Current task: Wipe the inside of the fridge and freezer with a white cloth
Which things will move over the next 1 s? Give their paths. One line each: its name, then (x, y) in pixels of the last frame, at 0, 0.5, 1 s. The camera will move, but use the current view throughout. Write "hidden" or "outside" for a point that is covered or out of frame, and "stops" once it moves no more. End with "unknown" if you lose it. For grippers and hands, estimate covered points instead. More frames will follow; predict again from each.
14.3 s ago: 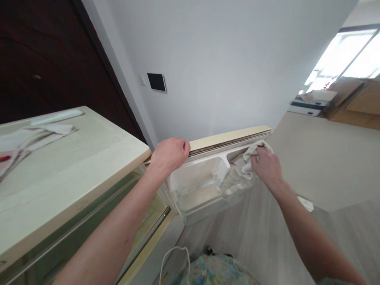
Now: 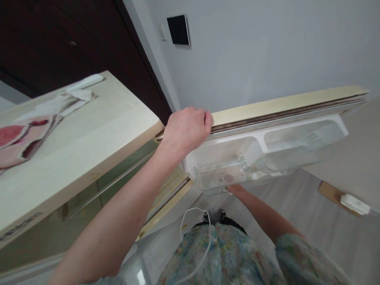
large fridge door with shelves: (255, 142) (258, 140) (246, 145)

